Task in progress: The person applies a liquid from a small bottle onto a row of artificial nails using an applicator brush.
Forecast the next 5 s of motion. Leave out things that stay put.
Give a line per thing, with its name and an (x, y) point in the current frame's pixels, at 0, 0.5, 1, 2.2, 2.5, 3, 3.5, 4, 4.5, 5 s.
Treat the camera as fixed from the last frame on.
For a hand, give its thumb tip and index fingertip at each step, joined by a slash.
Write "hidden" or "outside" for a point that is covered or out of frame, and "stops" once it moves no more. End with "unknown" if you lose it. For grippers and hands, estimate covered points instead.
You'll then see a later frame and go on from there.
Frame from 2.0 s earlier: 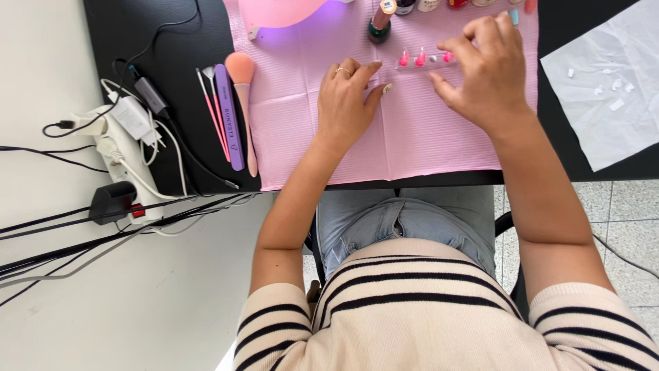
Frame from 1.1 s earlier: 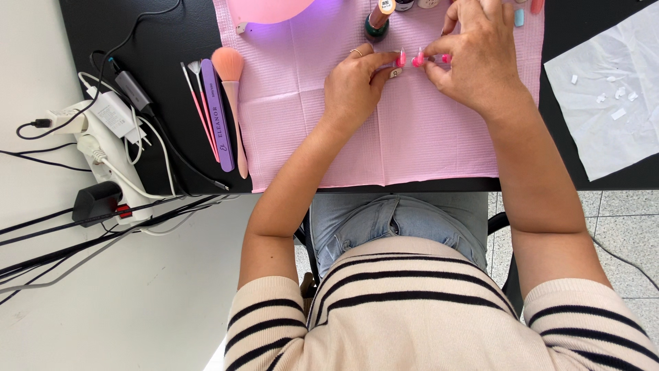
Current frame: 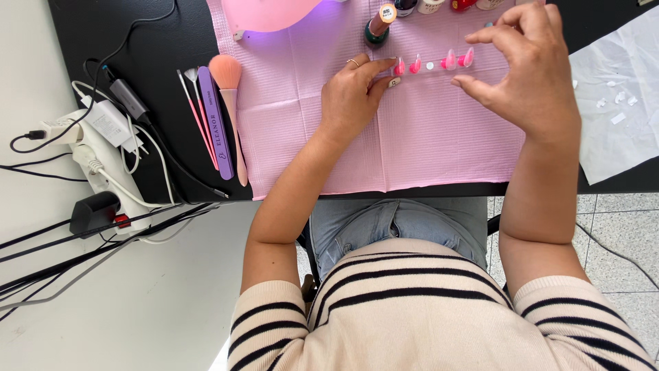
artificial nail on pink holder peg: (449, 61) (449, 61) (450, 58) (453, 62) (454, 71) (409, 94) (349, 31) (339, 18) (345, 20) (366, 36)
rose-gold polish cap with applicator brush: (383, 19) (383, 19) (383, 19) (383, 19) (383, 19) (383, 19) (383, 19) (389, 5) outside outside
left hand: (390, 76)/(391, 62) (394, 78)/(393, 60) (395, 77)/(394, 64) (397, 79)/(390, 57) (392, 91)/(386, 79) (397, 93)/(408, 89) (344, 44)/(354, 40) (332, 30)/(349, 16) (336, 32)/(349, 25) (353, 46)/(364, 42)
right hand: (452, 78)/(472, 35) (440, 77)/(459, 40) (441, 66)/(456, 54) (444, 65)/(456, 58) (442, 70)/(453, 65) (396, 89)/(408, 90) (403, 40)/(429, 2) (378, 20)/(394, 12) (383, 7)/(389, 1) outside/(469, 0)

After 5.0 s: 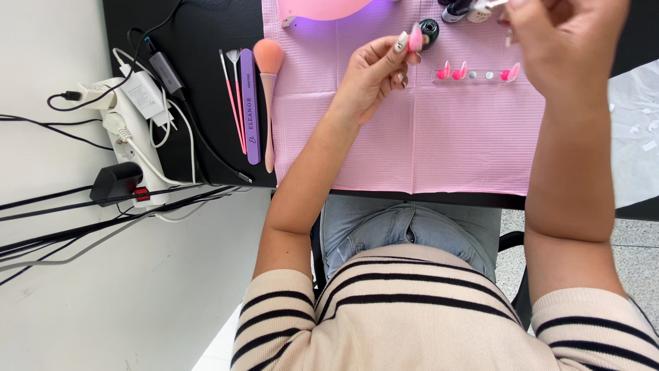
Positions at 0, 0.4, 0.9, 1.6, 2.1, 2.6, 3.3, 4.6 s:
artificial nail on pink holder peg: (415, 39) (445, 92) (445, 98) (443, 104) (443, 104) (443, 105) (444, 105) (440, 100)
rose-gold polish cap with applicator brush: (498, 3) (503, 78) (492, 81) (495, 77) (496, 77) (499, 76) (509, 76) (484, 79)
left hand: (402, 47)/(413, 45) (433, 87)/(435, 100) (434, 92)/(434, 106) (435, 95)/(434, 109) (435, 96)/(433, 109) (435, 97)/(432, 109) (435, 98)/(434, 110) (436, 95)/(437, 106)
right hand: outside/(527, 15) (504, 75)/(504, 58) (491, 79)/(490, 64) (493, 75)/(492, 62) (495, 75)/(494, 62) (498, 74)/(498, 60) (505, 75)/(501, 61) (485, 61)/(495, 68)

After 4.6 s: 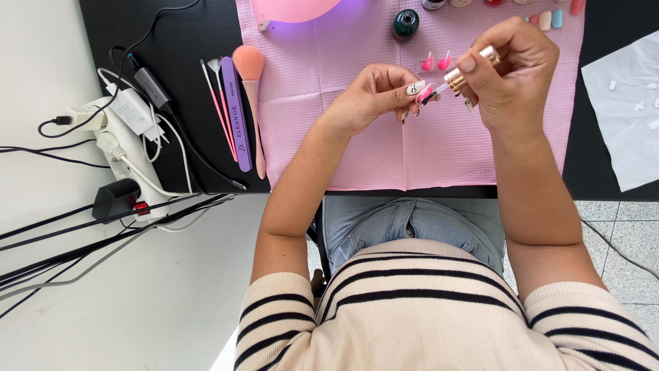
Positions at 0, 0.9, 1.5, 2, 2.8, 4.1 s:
artificial nail on pink holder peg: (423, 94) (424, 94) (424, 95) (425, 98) (432, 99) (433, 106)
rose-gold polish cap with applicator brush: (463, 72) (483, 70) (480, 72) (487, 67) (472, 75) (473, 70)
right hand: (463, 53)/(476, 57) (483, 52)/(493, 51) (482, 56)/(490, 54) (488, 48)/(497, 49) (469, 50)/(483, 59) (467, 41)/(486, 56)

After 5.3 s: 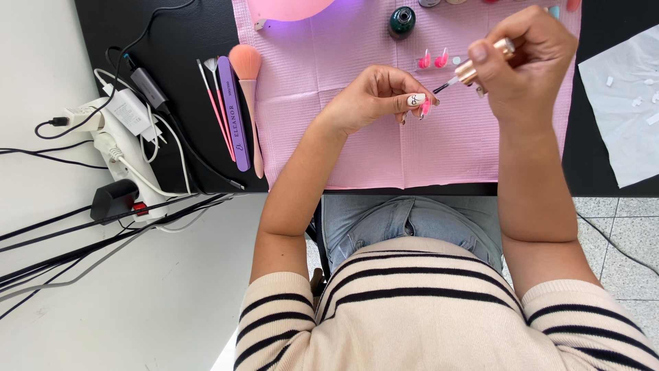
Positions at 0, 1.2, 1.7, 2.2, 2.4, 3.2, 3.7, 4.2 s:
artificial nail on pink holder peg: (425, 106) (421, 103) (392, 88) (344, 52) (344, 52) (349, 54) (390, 66) (414, 88)
rose-gold polish cap with applicator brush: (478, 65) (477, 71) (485, 15) outside outside outside outside (473, 72)
left hand: (422, 103)/(428, 104) (418, 98)/(426, 98) (392, 88)/(404, 85) (343, 58)/(360, 56) (340, 58)/(356, 54) (344, 61)/(356, 63) (382, 71)/(383, 73) (404, 88)/(404, 94)
right hand: (469, 44)/(483, 52) (467, 51)/(481, 56) outside/(489, 1) outside/(433, 0) (390, 2)/(417, 1) outside outside (484, 56)/(480, 53)

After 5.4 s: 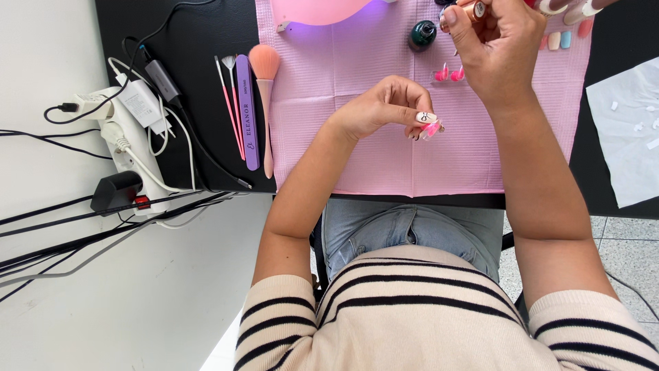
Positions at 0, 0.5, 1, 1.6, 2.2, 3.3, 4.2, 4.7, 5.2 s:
artificial nail on pink holder peg: (432, 128) (430, 119) (428, 114) (428, 114) (428, 113) (426, 117) (429, 119) (433, 125) (432, 123)
rose-gold polish cap with applicator brush: (465, 14) (524, 36) (472, 93) (477, 95) (488, 88) (479, 89) (483, 95) (473, 87) (476, 88)
left hand: (427, 122)/(425, 128) (424, 114)/(422, 121) (424, 110)/(422, 117) (423, 110)/(421, 117) (422, 109)/(421, 117) (422, 114)/(423, 119) (423, 110)/(419, 119) (429, 115)/(421, 122) (428, 112)/(420, 121)
right hand: (450, 5)/(458, 16) (530, 9)/(528, 26) (470, 73)/(476, 75) (478, 74)/(482, 75) (489, 67)/(492, 67) (476, 74)/(482, 73) (481, 71)/(486, 73) (463, 65)/(475, 73) (465, 68)/(476, 73)

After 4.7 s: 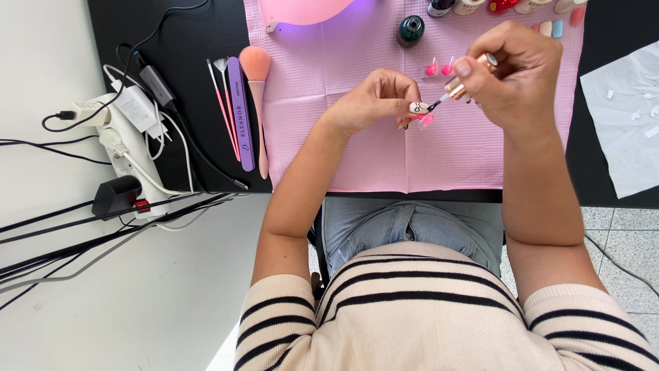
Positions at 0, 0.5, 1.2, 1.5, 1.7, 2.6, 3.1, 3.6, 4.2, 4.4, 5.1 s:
rose-gold polish cap with applicator brush: (464, 80) (466, 81) (471, 78) (470, 88) (454, 95) (473, 76) (454, 94) (454, 97) (455, 97) (470, 79) (473, 77)
right hand: (453, 58)/(466, 66) (454, 61)/(467, 66) (461, 55)/(474, 63) (465, 65)/(474, 69) (444, 77)/(455, 79) (466, 56)/(476, 61) (443, 78)/(454, 80) (444, 83)/(455, 83) (446, 82)/(455, 79) (462, 65)/(470, 64) (465, 61)/(474, 61)

